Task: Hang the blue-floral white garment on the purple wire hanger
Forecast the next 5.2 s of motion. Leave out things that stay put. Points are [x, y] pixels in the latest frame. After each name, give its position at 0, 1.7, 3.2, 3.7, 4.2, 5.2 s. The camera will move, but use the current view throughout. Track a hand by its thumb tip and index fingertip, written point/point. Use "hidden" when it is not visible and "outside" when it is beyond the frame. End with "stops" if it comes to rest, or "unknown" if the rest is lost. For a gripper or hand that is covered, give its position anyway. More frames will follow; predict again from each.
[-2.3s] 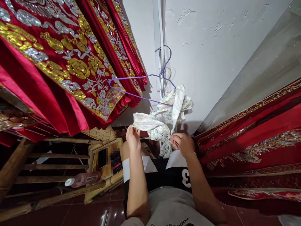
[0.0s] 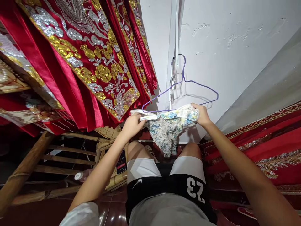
blue-floral white garment: [168, 127] [175, 123] hidden hidden [165, 125] [169, 119]
purple wire hanger: [182, 92] [179, 90] hidden hidden [174, 93] [174, 93]
left hand: [146, 120]/[142, 124] [147, 90]/[144, 97] unknown
right hand: [190, 114]/[191, 114] [218, 103]/[199, 105] [220, 166]/[197, 158] [204, 149]/[190, 150] [172, 145]/[173, 149] [174, 125]/[172, 130]

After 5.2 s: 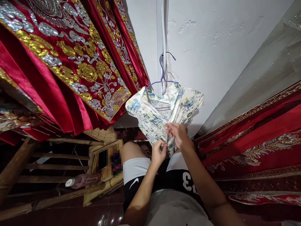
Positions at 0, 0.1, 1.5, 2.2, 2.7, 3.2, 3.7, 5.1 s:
blue-floral white garment: [162, 117] [163, 116] [168, 121] [167, 144] [170, 138] [163, 127] [166, 124] [168, 116]
purple wire hanger: [163, 92] [163, 92] [163, 92] [163, 92] [163, 92] [163, 92] [168, 91] [160, 85]
right hand: [167, 122]/[165, 128] [169, 102]/[167, 107] [174, 129]/[176, 135] [169, 128]/[160, 137] [174, 113]/[169, 112] [178, 105]/[180, 109] [188, 102]/[188, 97] [208, 90]/[199, 92]

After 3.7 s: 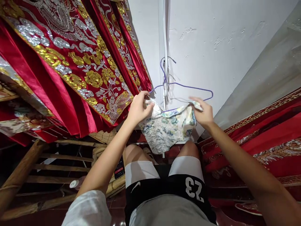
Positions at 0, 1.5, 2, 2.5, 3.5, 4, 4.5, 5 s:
blue-floral white garment: [168, 127] [170, 119] [142, 155] [158, 126] [163, 124] [165, 120] [167, 119] [167, 123]
purple wire hanger: [170, 95] [163, 89] [130, 124] [169, 99] [171, 94] stops
left hand: [154, 105]/[152, 96] [143, 92]/[142, 94] [144, 96]/[141, 102] unknown
right hand: [190, 105]/[190, 101] [210, 93]/[201, 95] [171, 137]/[161, 118] [188, 117]/[193, 107] [169, 142]/[174, 151] [170, 145]/[173, 153] [175, 98]/[179, 104] [171, 103]/[172, 114]

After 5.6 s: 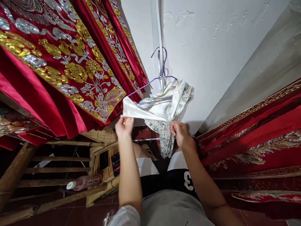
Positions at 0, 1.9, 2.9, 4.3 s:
blue-floral white garment: [166, 114] [162, 127] [160, 130] [168, 118]
purple wire hanger: [159, 88] [159, 88] [174, 92] [164, 86]
left hand: [123, 115]/[124, 113] [142, 132]/[139, 131] [145, 94]/[149, 92] [132, 93]/[134, 96]

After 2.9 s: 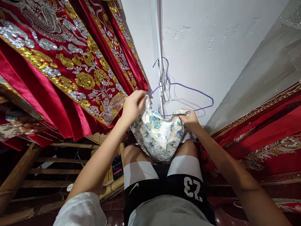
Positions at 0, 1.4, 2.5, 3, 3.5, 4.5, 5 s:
blue-floral white garment: [160, 133] [167, 122] [125, 159] [137, 150] [158, 120] [157, 127] [163, 119]
purple wire hanger: [172, 98] [163, 92] hidden [134, 125] [162, 83] [160, 94] [160, 94]
left hand: [146, 98]/[149, 97] [133, 98]/[136, 100] unknown

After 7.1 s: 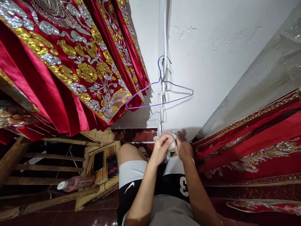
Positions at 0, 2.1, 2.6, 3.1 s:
blue-floral white garment: [171, 144] [162, 122] [162, 122] [159, 120]
left hand: [170, 138]/[172, 142] [138, 94]/[137, 99] stops

